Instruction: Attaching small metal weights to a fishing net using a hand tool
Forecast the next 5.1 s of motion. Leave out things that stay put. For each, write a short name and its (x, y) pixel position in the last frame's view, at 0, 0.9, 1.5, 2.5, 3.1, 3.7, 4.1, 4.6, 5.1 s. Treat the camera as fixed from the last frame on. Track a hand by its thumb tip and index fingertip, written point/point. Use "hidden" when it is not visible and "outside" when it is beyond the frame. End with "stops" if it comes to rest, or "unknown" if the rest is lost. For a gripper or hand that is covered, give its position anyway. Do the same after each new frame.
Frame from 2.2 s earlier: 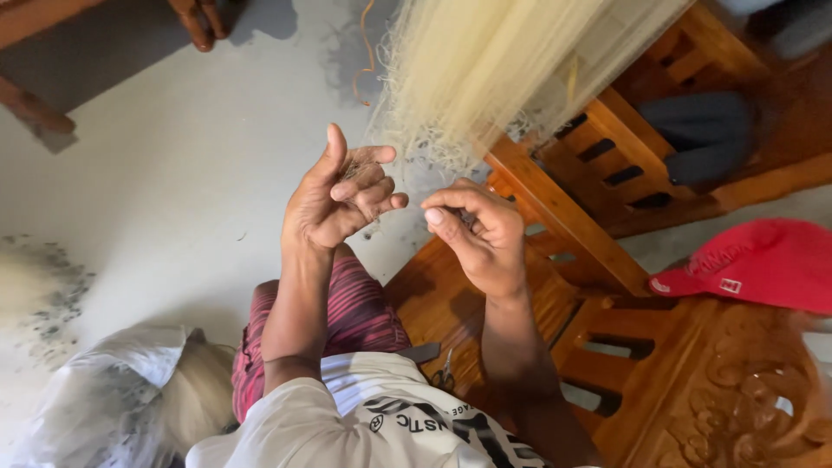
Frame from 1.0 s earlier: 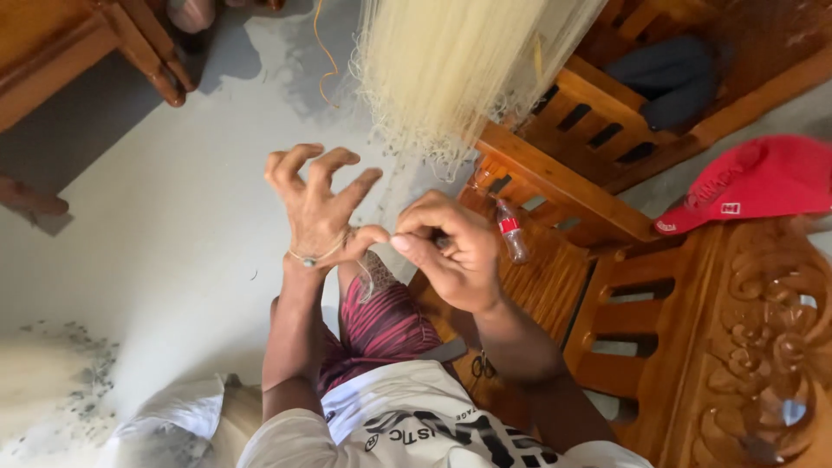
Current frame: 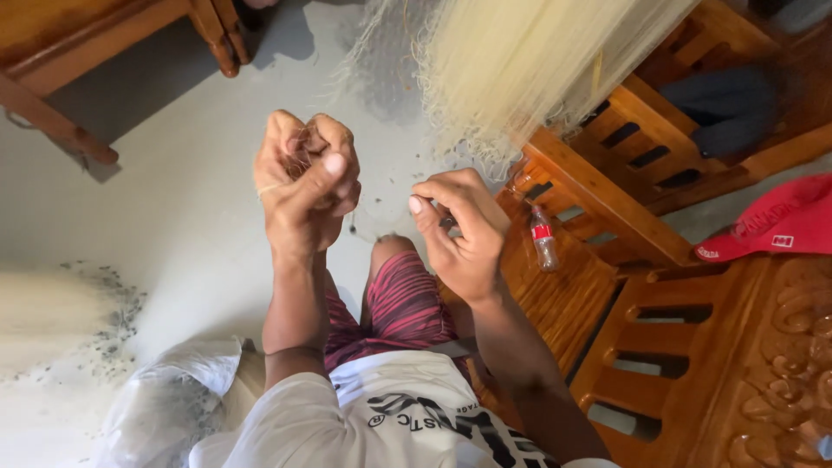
cream nylon fishing net: (520, 75) (541, 64) (570, 71) (552, 74) (518, 86) (507, 91) (500, 95) stops
slim black netting needle: (445, 216) (479, 187) hidden (499, 207) (512, 216) (524, 223) (528, 201) (485, 192) (455, 187)
left hand: (338, 158)/(293, 149) (375, 130)/(378, 155) (405, 136)/(462, 177) (354, 172)/(370, 182) (403, 184)/(417, 148) (419, 201)/(413, 191) (422, 208)/(416, 205) (415, 208)/(407, 201) (416, 210)/(410, 202)
right hand: (416, 191)/(410, 186) (443, 177)/(443, 164) (510, 193)/(503, 186) (462, 200)/(460, 195) (458, 207)/(455, 203) (486, 214)/(487, 207) (493, 215)/(486, 213) (458, 198)/(445, 188) (416, 192)/(411, 190)

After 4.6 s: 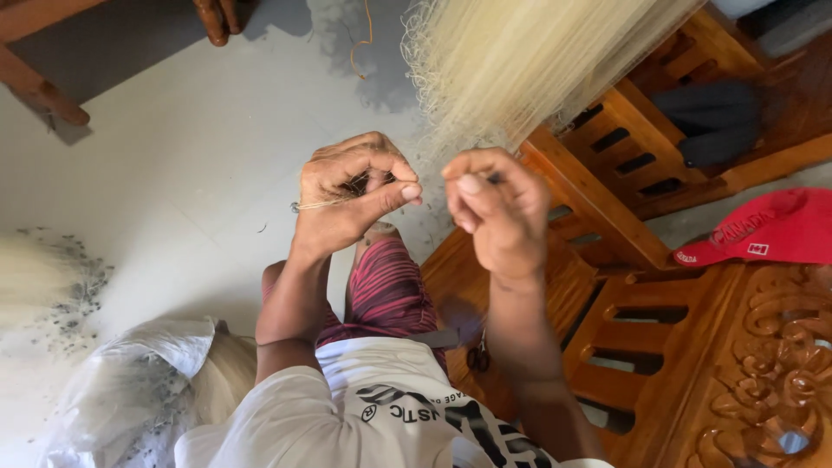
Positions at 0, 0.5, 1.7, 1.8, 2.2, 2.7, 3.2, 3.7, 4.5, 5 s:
cream nylon fishing net: (520, 68) (521, 72) (531, 68) (532, 67) (540, 67) (522, 29) (535, 58) (546, 62) (543, 61) (530, 57)
slim black netting needle: (493, 178) (465, 169) (520, 214) (510, 211) (433, 183) (522, 112) (453, 140) (462, 150) (467, 155) (490, 156)
left hand: (421, 188)/(413, 180) (422, 190)/(418, 181) (403, 166)/(403, 155) (415, 176)/(403, 149) (443, 149)/(412, 151) (389, 126)/(381, 142) (404, 131)/(398, 144) (415, 135)/(410, 145) (425, 141)/(418, 149) (433, 125)/(426, 136)
right hand: (465, 181)/(451, 171) (424, 171)/(419, 169) (477, 219)/(471, 209) (475, 217)/(465, 206) (414, 184)/(398, 171) (510, 122)/(484, 72) (467, 144)/(455, 126) (474, 152)/(466, 141) (466, 160)/(467, 139) (429, 165)/(428, 147)

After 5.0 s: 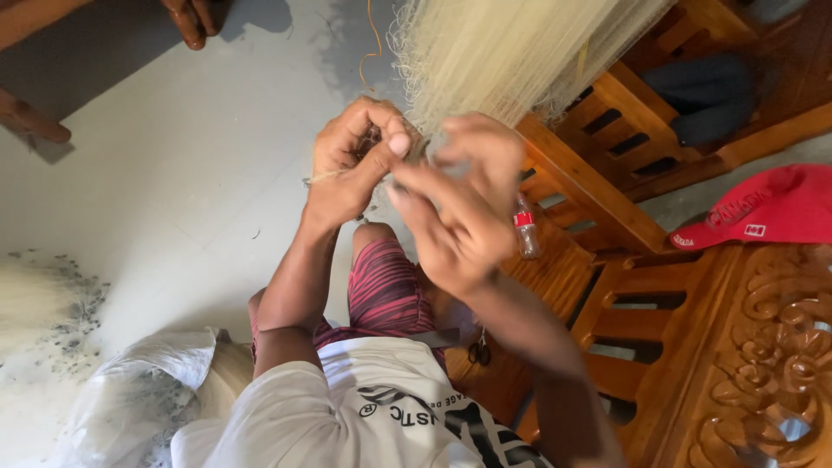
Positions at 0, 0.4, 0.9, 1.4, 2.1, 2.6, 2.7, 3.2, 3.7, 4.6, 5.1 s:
cream nylon fishing net: (501, 58) (500, 52) (499, 55) (493, 55) (497, 58) (494, 64) (496, 62) (500, 70) (506, 71) (499, 75) (482, 82)
slim black netting needle: (464, 168) (482, 167) (426, 150) (430, 152) (434, 158) (430, 160) (427, 161) (509, 183) (618, 213) (544, 170) (490, 257)
left hand: (404, 135)/(398, 146) (379, 131)/(376, 143) (372, 141)/(376, 147) (376, 146)/(380, 152) (380, 150)/(383, 155) (404, 146)/(398, 153) (404, 146)/(394, 150) (438, 166)/(427, 170) (383, 137)/(385, 142) (359, 155)/(356, 167) (374, 190)/(379, 194)
right hand: (397, 185)/(396, 165) (480, 171)/(472, 166) (423, 144)/(417, 134) (421, 144)/(424, 144) (424, 151)/(428, 148) (428, 166)/(445, 146) (428, 176)/(450, 145) (414, 189)/(417, 172) (637, 223)/(633, 210) (505, 162)/(500, 156) (453, 250)/(439, 246)

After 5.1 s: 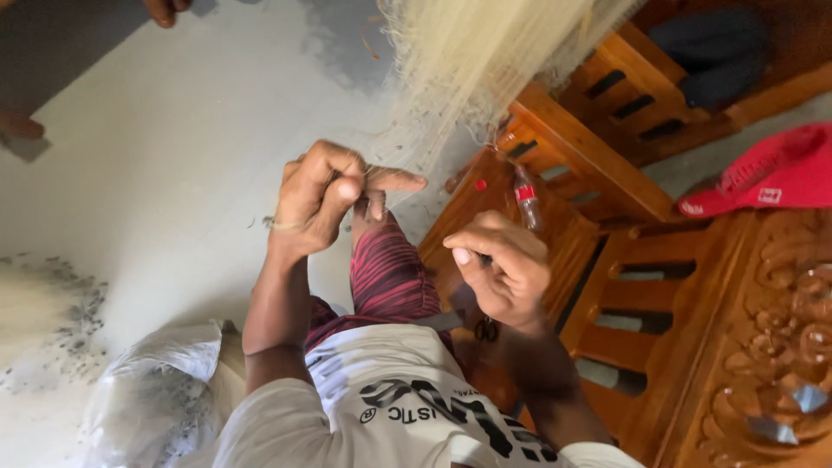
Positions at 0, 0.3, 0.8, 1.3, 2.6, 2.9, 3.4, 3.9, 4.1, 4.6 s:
cream nylon fishing net: (481, 58) (466, 75) (481, 54) (477, 64) (488, 22) (477, 26) (479, 41) (472, 38) (465, 47) (473, 48)
slim black netting needle: (498, 252) (473, 292) (459, 223) (399, 192) (508, 154) (425, 167) (418, 206) (471, 196) (524, 197) (468, 147)
left hand: (367, 189)/(374, 191) (359, 213)/(364, 219) (311, 167)/(323, 167) (324, 178)/(327, 171) (342, 181)/(348, 186) (303, 185)/(313, 193) (322, 180)/(345, 193) (303, 179)/(312, 187) (291, 179)/(302, 187) (306, 172)/(314, 179)
right hand: (458, 247)/(442, 243) (445, 279)/(430, 276) (455, 230)/(445, 188) (409, 198)/(394, 176) (494, 172)/(501, 127) (439, 142)/(422, 143) (426, 201)/(405, 193) (458, 204)/(459, 210) (506, 200)/(492, 176) (434, 172)/(423, 173)

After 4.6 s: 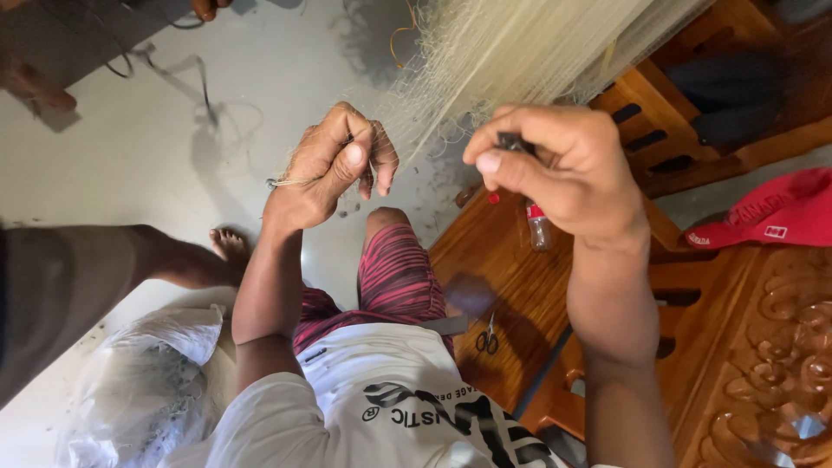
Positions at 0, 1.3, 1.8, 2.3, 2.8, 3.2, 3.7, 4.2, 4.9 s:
cream nylon fishing net: (526, 55) (534, 68) (559, 71) (588, 79) (592, 66) (631, 25) (595, 3) (617, 46) (663, 112)
slim black netting needle: (512, 143) (501, 171) (481, 209) (425, 219) (532, 183) (546, 178) (526, 164) (603, 211) (561, 363)
left hand: (361, 150)/(361, 161) (406, 163)/(361, 164) (414, 188)/(387, 190) (420, 169)/(402, 150) (420, 103)/(464, 122) (468, 81)/(478, 95) (440, 72)/(467, 76) (487, 119)/(492, 140) (488, 221)/(465, 219)
right hand: (478, 162)/(467, 163) (478, 188)/(467, 186) (456, 212)/(442, 190) (431, 221)/(428, 185) (513, 183)/(521, 164) (534, 170)/(532, 163) (522, 156)/(513, 150) (595, 209)/(587, 200) (552, 366)/(511, 344)

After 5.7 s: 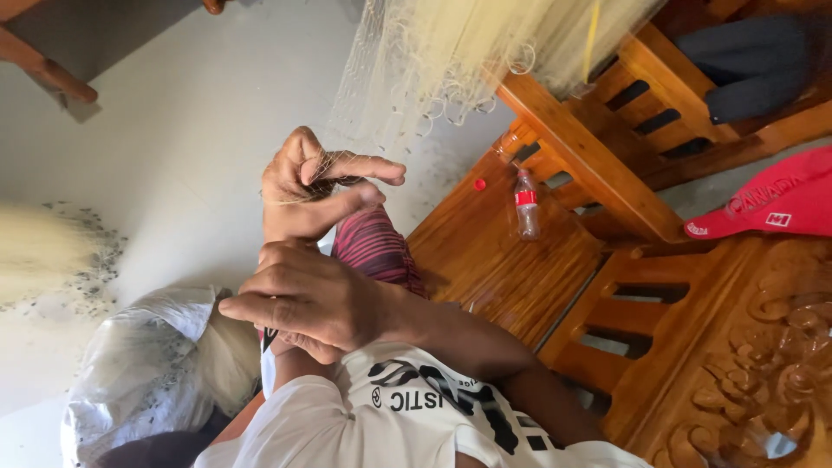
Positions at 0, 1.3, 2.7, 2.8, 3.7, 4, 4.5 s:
cream nylon fishing net: (487, 52) (464, 53) (441, 54) (440, 54) (468, 51) (463, 59) (452, 63)
slim black netting needle: (269, 335) (418, 132) (398, 138) (397, 140) (364, 211) (391, 208) (448, 201)
left hand: (375, 200)/(321, 177) (345, 160)/(307, 178) (356, 166)/(318, 179) (358, 168)/(320, 179) (348, 163)/(311, 178) (339, 164)/(297, 179) (334, 164)/(291, 181)
right hand: (272, 323)/(228, 315) (412, 124)/(409, 120) (403, 130)/(387, 137) (400, 132)/(390, 137) (350, 228)/(352, 243) (442, 203)/(440, 196) (432, 257)/(439, 208)

